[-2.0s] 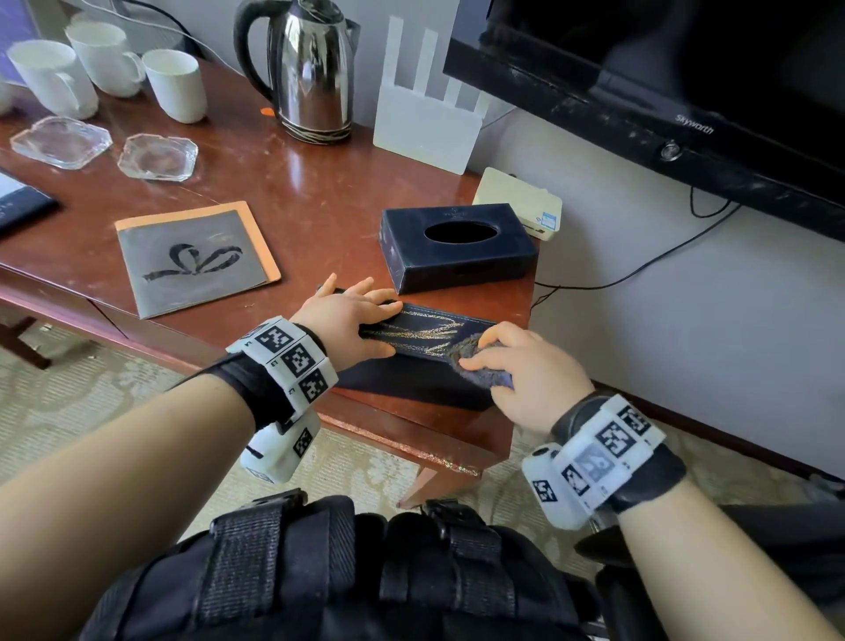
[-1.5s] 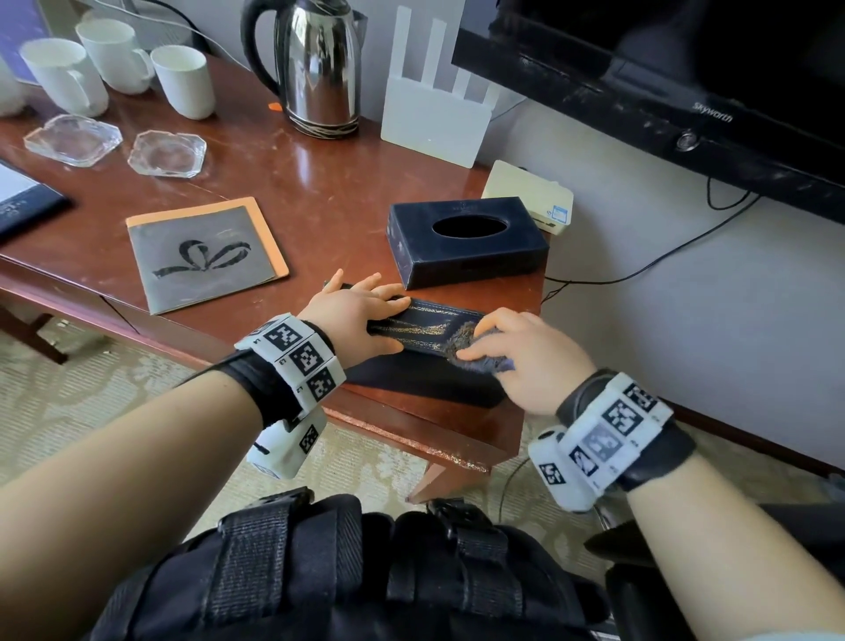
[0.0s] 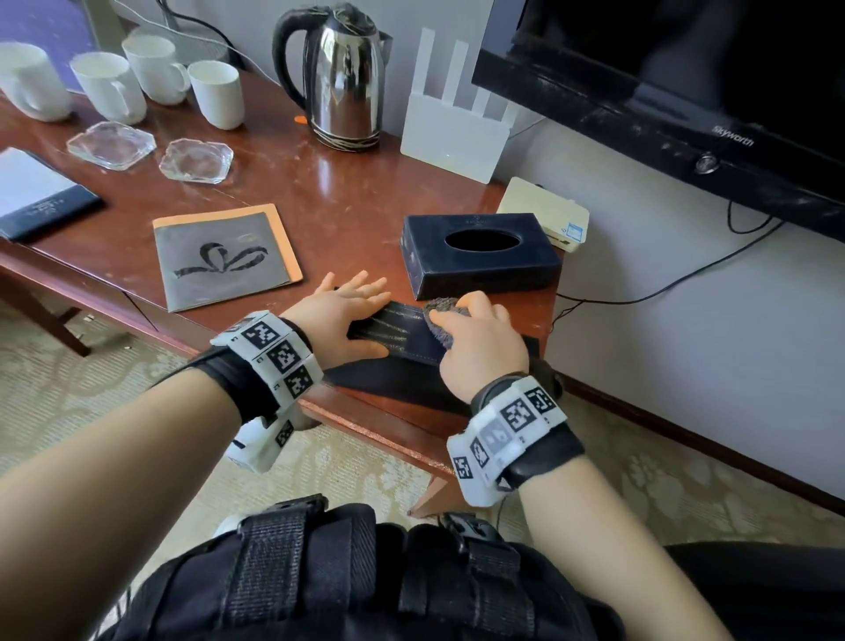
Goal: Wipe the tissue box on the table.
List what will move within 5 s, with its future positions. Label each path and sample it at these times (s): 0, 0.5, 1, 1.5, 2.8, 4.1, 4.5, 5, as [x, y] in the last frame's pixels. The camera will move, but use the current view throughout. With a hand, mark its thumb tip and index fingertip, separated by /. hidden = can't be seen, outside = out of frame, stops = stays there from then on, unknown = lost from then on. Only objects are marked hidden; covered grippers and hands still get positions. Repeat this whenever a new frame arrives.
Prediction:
dark navy leather tissue box: [415, 354] [400, 356] [392, 355] [390, 344] [362, 339] [384, 341] [400, 347] [438, 353]
gray cleaning cloth: [442, 320] [422, 334] [416, 346] [422, 324] [394, 345] [424, 322] [466, 368] [340, 279]
left hand: [387, 345]/[392, 285] [374, 349]/[372, 286] [372, 345]/[374, 282] [339, 334]/[354, 275] [335, 333]/[354, 271] [330, 356]/[338, 251] [331, 356]/[343, 257] [332, 352]/[336, 255]
right hand: [456, 338]/[428, 305] [428, 348]/[395, 323] [411, 345]/[380, 330] [431, 309]/[425, 289] [409, 326]/[405, 301] [408, 342]/[404, 327] [471, 344]/[461, 330] [333, 302]/[321, 284]

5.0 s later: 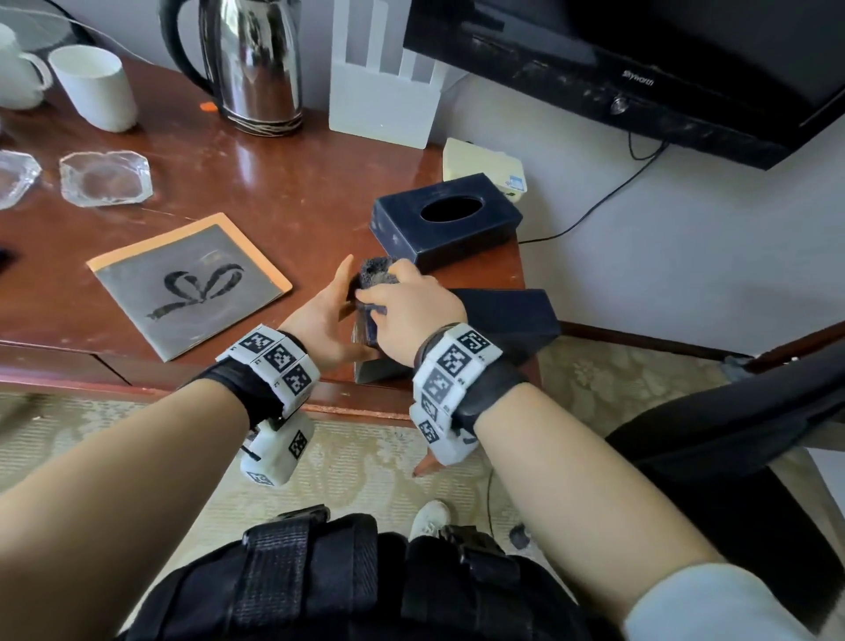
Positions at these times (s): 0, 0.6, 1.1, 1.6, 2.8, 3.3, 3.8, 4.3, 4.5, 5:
dark navy leather tissue box: [478, 325] [473, 326] [451, 330] [440, 299] [462, 285] [461, 287] [463, 287] [464, 289] [456, 295] [457, 285]
gray cleaning cloth: [374, 280] [373, 276] [557, 314] [557, 257] [526, 201] [556, 184] [572, 173] [538, 178] [508, 220] [509, 187]
left hand: [378, 352]/[348, 257] [377, 353]/[350, 261] [372, 358]/[348, 280] [388, 309]/[371, 240] [491, 259]/[466, 173] [488, 254]/[463, 198] [488, 256]/[462, 203] [488, 255]/[463, 204] [488, 255]/[461, 204] [475, 268]/[438, 190]
right hand: [377, 304]/[353, 290] [379, 304]/[354, 284] [552, 323]/[541, 302] [560, 234]/[604, 197] [540, 195]/[530, 126] [547, 195]/[552, 151] [558, 183]/[554, 144] [526, 194]/[516, 159] [516, 235]/[494, 193] [513, 198]/[511, 162]

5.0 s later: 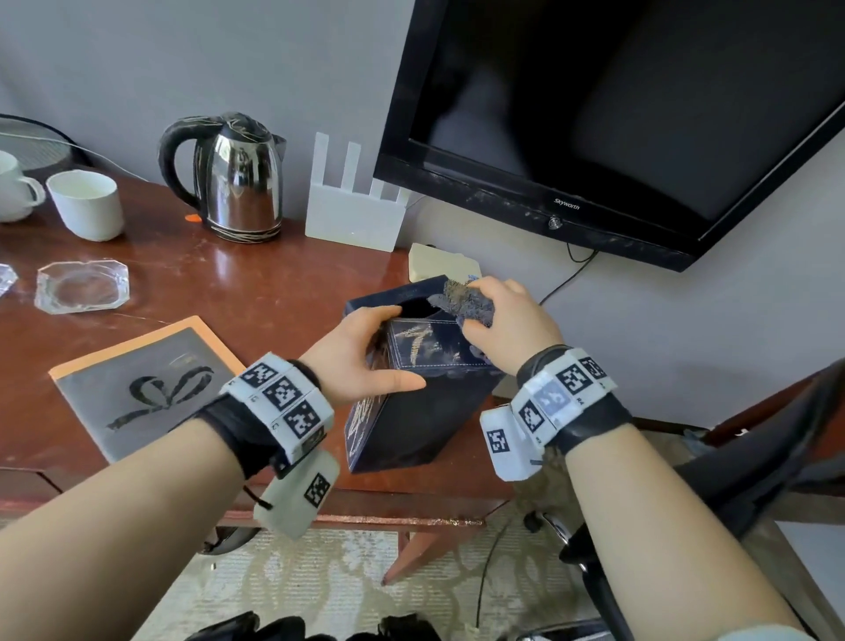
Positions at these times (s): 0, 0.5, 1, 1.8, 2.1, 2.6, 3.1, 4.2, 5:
dark navy leather tissue box: [422, 394] [411, 394] [394, 410] [420, 393] [419, 386] [399, 406] [413, 392] [397, 437] [385, 440]
gray cleaning cloth: [465, 304] [437, 297] [387, 314] [510, 335] [504, 331] [382, 335] [462, 322] [471, 414] [437, 387]
left hand: [437, 382]/[403, 307] [429, 378]/[398, 314] [419, 396]/[395, 321] [413, 393]/[396, 322] [407, 394]/[382, 324] [404, 389]/[400, 333] [406, 406]/[382, 331] [408, 423]/[395, 383] [389, 419]/[383, 384]
right hand: [468, 315]/[465, 283] [440, 309]/[431, 282] [391, 323]/[380, 288] [498, 348]/[515, 309] [489, 359]/[518, 318] [393, 371]/[396, 317] [451, 340]/[467, 299] [469, 429]/[463, 406] [443, 389]/[432, 376]

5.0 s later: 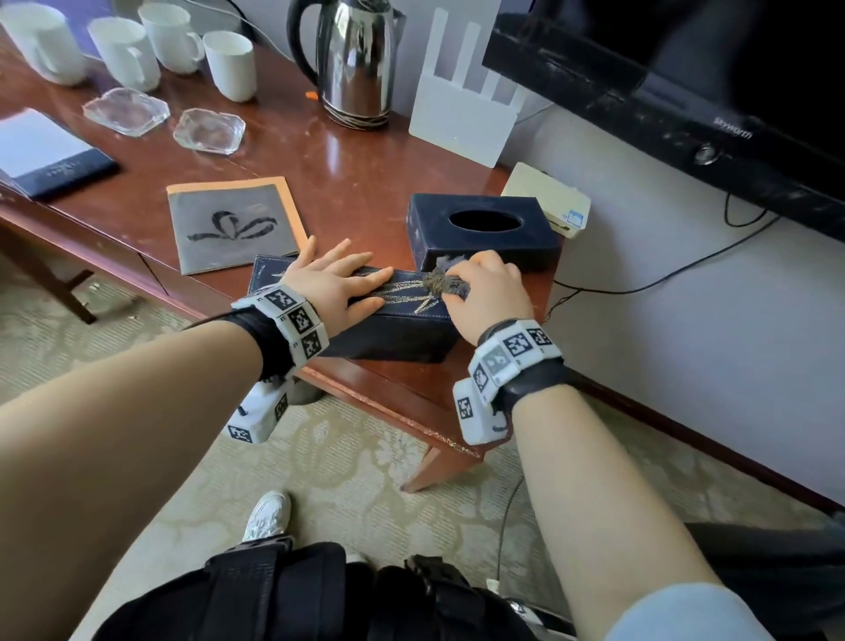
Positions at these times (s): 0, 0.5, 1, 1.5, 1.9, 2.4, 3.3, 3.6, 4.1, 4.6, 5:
dark navy leather tissue box: [376, 315] [377, 311] [374, 312] [373, 312] [378, 314] [373, 314] [340, 294] [329, 289] stops
gray cleaning cloth: [446, 282] [443, 277] [445, 277] [436, 273] [434, 270] [412, 298] [379, 288] [392, 268] [348, 272] [314, 271] [323, 262]
left hand: [382, 292]/[394, 263] [382, 290]/[395, 261] [383, 291]/[397, 262] [384, 292]/[396, 262] [383, 293]/[389, 255] [370, 295]/[376, 255] [301, 295]/[316, 232] stops
right hand: [450, 284]/[448, 271] [451, 281]/[447, 269] [452, 283]/[452, 268] [443, 280]/[443, 261] [441, 274]/[441, 255] [421, 300]/[415, 280] [373, 287]/[372, 281] [390, 272]/[395, 265] [340, 274]/[343, 265] [308, 280]/[316, 268] [316, 271]/[324, 263]

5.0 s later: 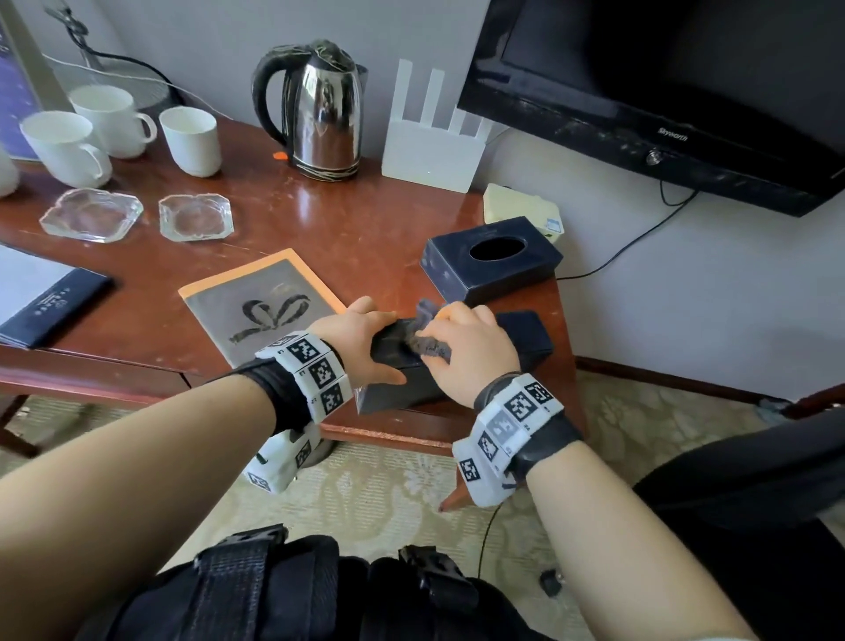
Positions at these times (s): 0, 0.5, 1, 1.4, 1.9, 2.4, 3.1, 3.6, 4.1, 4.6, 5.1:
dark navy leather tissue box: [436, 362] [431, 364] [478, 346] [478, 343] [437, 356] [442, 357] [495, 308] [515, 314] [519, 319] [511, 324] [505, 320]
gray cleaning cloth: [425, 336] [413, 342] [384, 338] [377, 324] [505, 311] [514, 314] [602, 254] [561, 236] [553, 242] [558, 262] [534, 250]
left hand: [410, 374]/[396, 305] [410, 377]/[393, 308] [393, 375]/[373, 323] [391, 381]/[372, 323] [388, 381]/[366, 324] [376, 407]/[355, 342] [527, 286]/[492, 230] [536, 274]/[501, 221] [549, 276]/[498, 227] [531, 275]/[496, 223] [497, 299]/[462, 242]
right hand: [425, 347]/[421, 336] [417, 353]/[407, 343] [390, 352]/[371, 332] [379, 335]/[360, 321] [507, 318]/[505, 307] [517, 319]/[514, 302] [604, 246]/[595, 226] [566, 236]/[539, 225] [559, 248]/[529, 238] [564, 264]/[529, 258] [545, 265]/[510, 253]

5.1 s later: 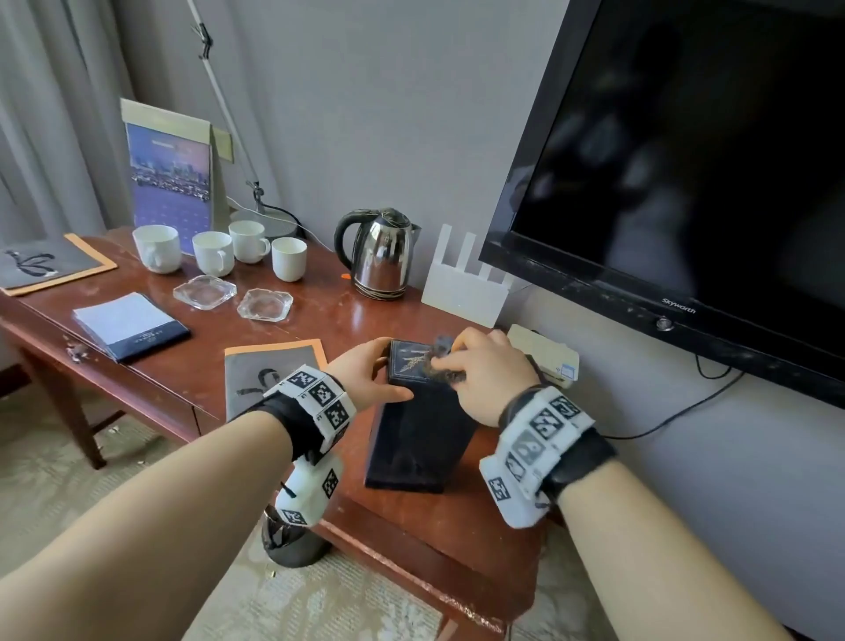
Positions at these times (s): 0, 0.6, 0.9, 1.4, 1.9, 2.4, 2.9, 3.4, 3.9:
dark navy leather tissue box: [420, 418] [419, 420] [417, 423] [426, 416] [427, 417] [429, 420] [428, 420] [428, 418] [371, 453]
gray cleaning cloth: [445, 359] [437, 358] [406, 368] [471, 365] [502, 377] [533, 387] [496, 410] [482, 480] [330, 547]
left hand: [409, 395]/[401, 345] [414, 399]/[403, 346] [414, 398]/[405, 346] [415, 399]/[405, 347] [415, 399]/[405, 348] [417, 400]/[406, 351] [413, 360]/[389, 346] [402, 408]/[392, 360] [318, 430]/[315, 402]
right hand: [450, 374]/[426, 359] [442, 351]/[411, 346] [433, 372]/[390, 366] [495, 373]/[456, 356] [524, 406]/[485, 373] [545, 423]/[514, 386] [510, 414]/[487, 380] [496, 481]/[464, 444] [336, 543]/[331, 488]

